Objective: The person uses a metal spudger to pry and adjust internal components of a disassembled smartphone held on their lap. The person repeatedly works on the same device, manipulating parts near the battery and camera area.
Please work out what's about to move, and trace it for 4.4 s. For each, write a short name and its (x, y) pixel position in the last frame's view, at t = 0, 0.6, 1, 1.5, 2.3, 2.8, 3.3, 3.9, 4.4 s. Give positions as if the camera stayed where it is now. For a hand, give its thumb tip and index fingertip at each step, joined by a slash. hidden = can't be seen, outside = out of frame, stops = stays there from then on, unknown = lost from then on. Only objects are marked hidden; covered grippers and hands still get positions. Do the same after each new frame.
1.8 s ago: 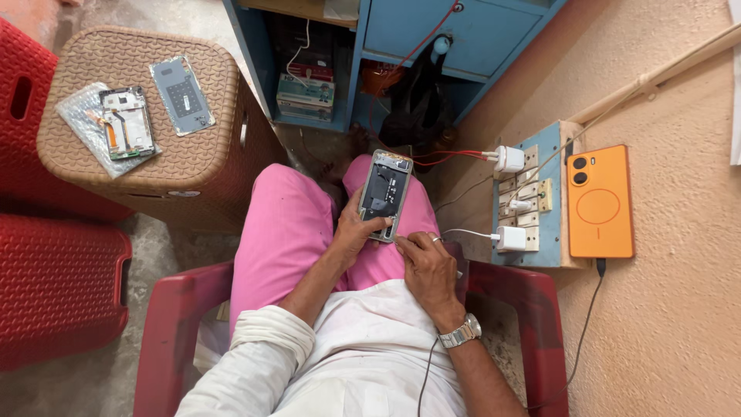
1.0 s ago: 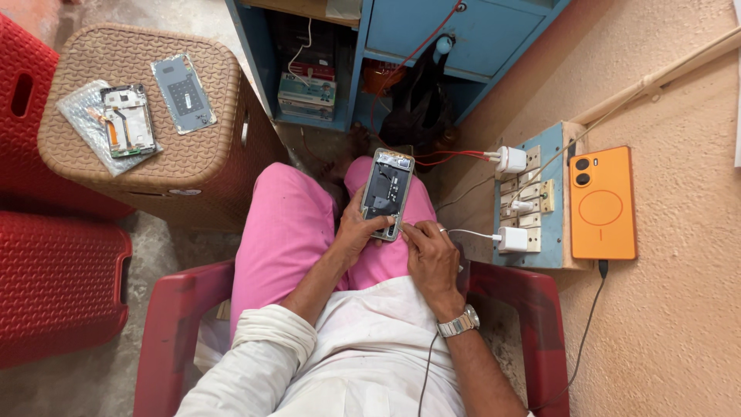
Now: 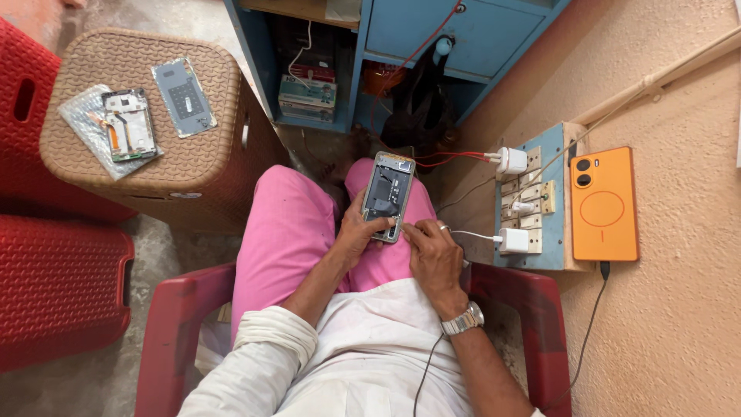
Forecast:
opened smartphone with black interior: (388, 196) (387, 196) (387, 195) (388, 195) (386, 193) (384, 191) (373, 186) (361, 177) (359, 195)
metal spudger: hidden hidden hidden hidden hidden hidden (428, 232) (415, 219) (401, 218)
left hand: (390, 223)/(378, 186) (392, 221)/(378, 184) (392, 220)/(378, 185) (394, 220)/(380, 183) (393, 218)/(379, 184) (391, 217)/(377, 182) (387, 211)/(366, 173) (381, 202)/(367, 180) (386, 219)/(383, 208)
right hand: (407, 236)/(403, 228) (405, 240)/(403, 231) (405, 242)/(402, 232) (408, 238)/(405, 230) (404, 244)/(401, 235) (403, 242)/(401, 234) (411, 234)/(417, 220) (388, 217)/(387, 216) (400, 219)/(407, 224)

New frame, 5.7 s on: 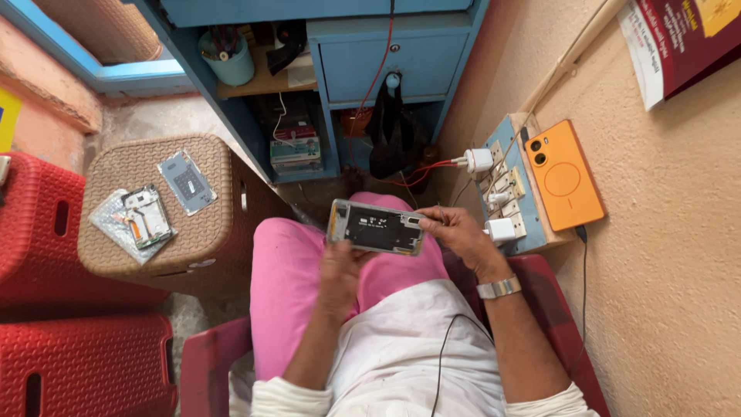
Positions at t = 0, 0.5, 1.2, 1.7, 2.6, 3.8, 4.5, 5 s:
opened smartphone with black interior: (375, 228) (383, 262) (388, 267) (365, 248) (468, 230) (409, 269) (398, 283) (395, 285)
metal spudger: (433, 221) (416, 217) (443, 253) (461, 241) (512, 238) (455, 258) (428, 262) (430, 262)
left hand: (347, 239)/(357, 227) (375, 269)/(380, 259) (385, 263)/(383, 255) (351, 239)/(352, 230) (326, 226)/(326, 212) (397, 242)/(398, 236) (398, 251)/(401, 240) (397, 254)/(402, 243)
right hand: (422, 223)/(412, 217) (401, 226)/(396, 220) (450, 249)/(435, 222) (454, 253)/(453, 208) (482, 217)/(480, 203) (436, 237)/(434, 219) (409, 248)/(408, 236) (407, 249)/(405, 238)

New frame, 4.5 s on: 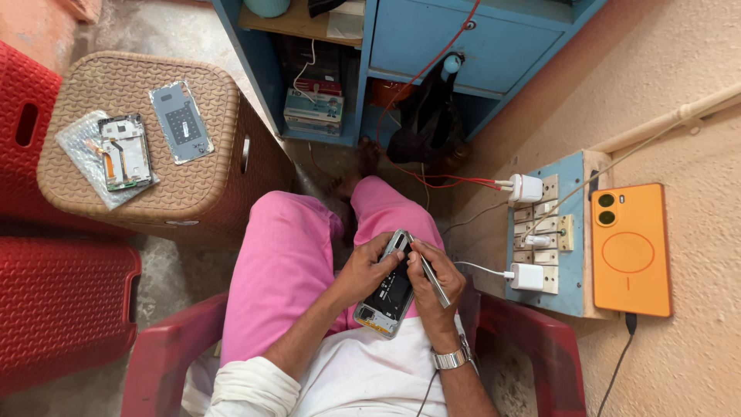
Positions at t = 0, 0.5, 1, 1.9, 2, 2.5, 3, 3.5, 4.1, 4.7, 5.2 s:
metal spudger: (430, 275) (430, 273) (437, 276) (446, 276) stops
left hand: (400, 253)/(405, 240) (398, 255)/(406, 244) (398, 261)/(407, 252) (402, 270)/(410, 241) stops

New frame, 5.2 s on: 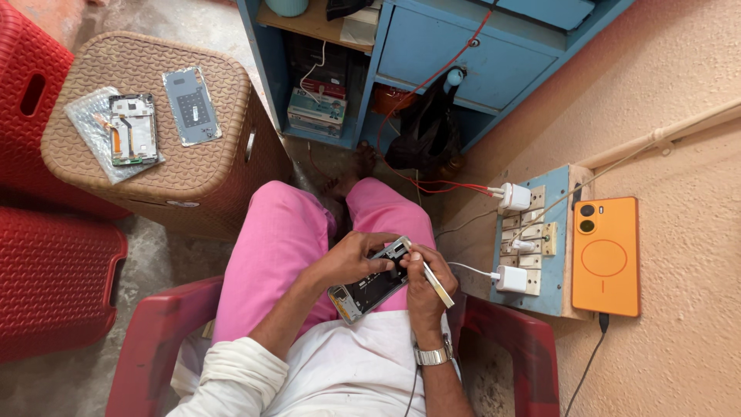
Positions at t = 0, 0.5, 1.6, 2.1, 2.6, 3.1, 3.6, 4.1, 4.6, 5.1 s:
opened smartphone with black interior: (373, 280) (373, 281) (372, 281) (370, 282) (369, 281) (367, 281) (375, 276) (380, 272) (383, 273) (375, 263)
metal spudger: (433, 279) (437, 278) (424, 282) (421, 285) (428, 285) (430, 279) (440, 266) (431, 268) (429, 269) (438, 262)
left hand: (392, 268)/(404, 239) (392, 268)/(404, 239) (392, 267)/(402, 239) (391, 268)/(401, 237) (390, 269)/(402, 239) (389, 270)/(401, 240) (393, 267)/(403, 238) (411, 242)/(409, 232) (395, 240)/(396, 233) (334, 221)/(329, 218)
right hand: (413, 252)/(410, 244) (420, 251)/(417, 243) (407, 256)/(404, 248) (406, 256)/(404, 247) (410, 256)/(409, 246) (412, 253)/(410, 247) (429, 244)/(433, 235) (417, 246)/(419, 239) (414, 243)/(416, 236) (422, 241)/(419, 233)

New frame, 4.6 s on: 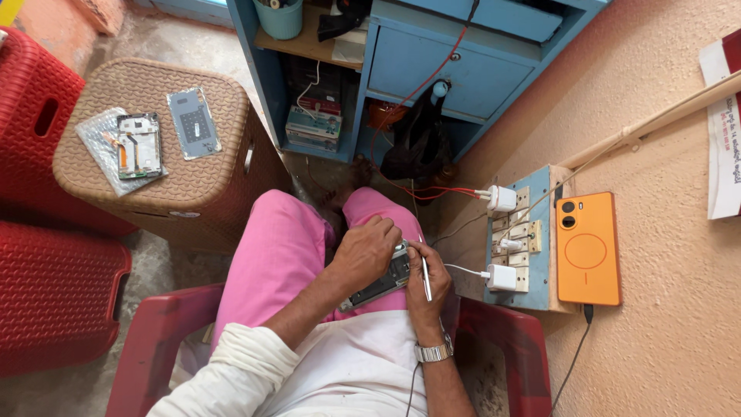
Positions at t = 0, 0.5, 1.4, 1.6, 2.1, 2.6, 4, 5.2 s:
opened smartphone with black interior: (380, 279) (373, 271) (371, 273) (371, 274) (369, 274) (365, 266) stops
metal spudger: (425, 275) (434, 267) (438, 260) (434, 263) (431, 266) (433, 269) (411, 270) (406, 271)
left hand: (391, 247)/(392, 239) (331, 230)/(327, 227) (357, 272)/(367, 250) (355, 282)/(356, 244) (356, 277)/(362, 252) (349, 260)/(354, 251) (352, 261)/(356, 250) (354, 255)/(356, 245)
right hand: (409, 249)/(411, 242) (418, 247)/(415, 240) (417, 245)/(416, 237) (413, 246)/(414, 234) (410, 247)/(413, 236) (409, 249)/(414, 235) (396, 246)/(398, 236) (384, 247)/(385, 238)

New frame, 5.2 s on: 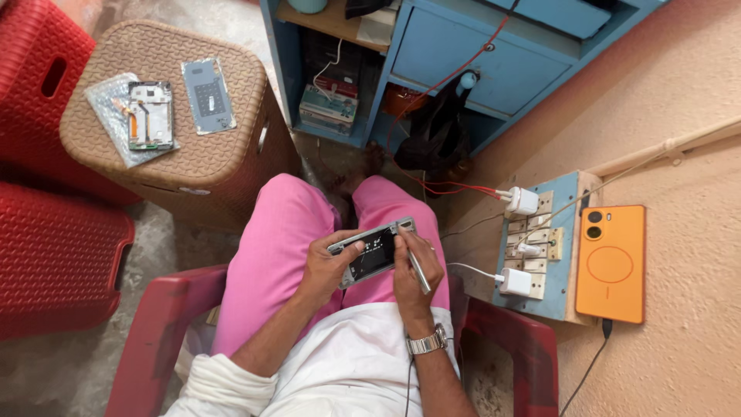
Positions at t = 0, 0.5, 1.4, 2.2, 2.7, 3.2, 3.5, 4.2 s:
metal spudger: (415, 265) (413, 265) (391, 272) (389, 275) (423, 266) (425, 270) (415, 268) (408, 267)
right hand: (394, 240)/(395, 230) (390, 239)/(392, 231) (380, 245)/(381, 234) (374, 248)/(378, 234) (403, 240)/(408, 229) (415, 249)/(415, 236) (408, 250)/(408, 236) (403, 247)/(402, 235)

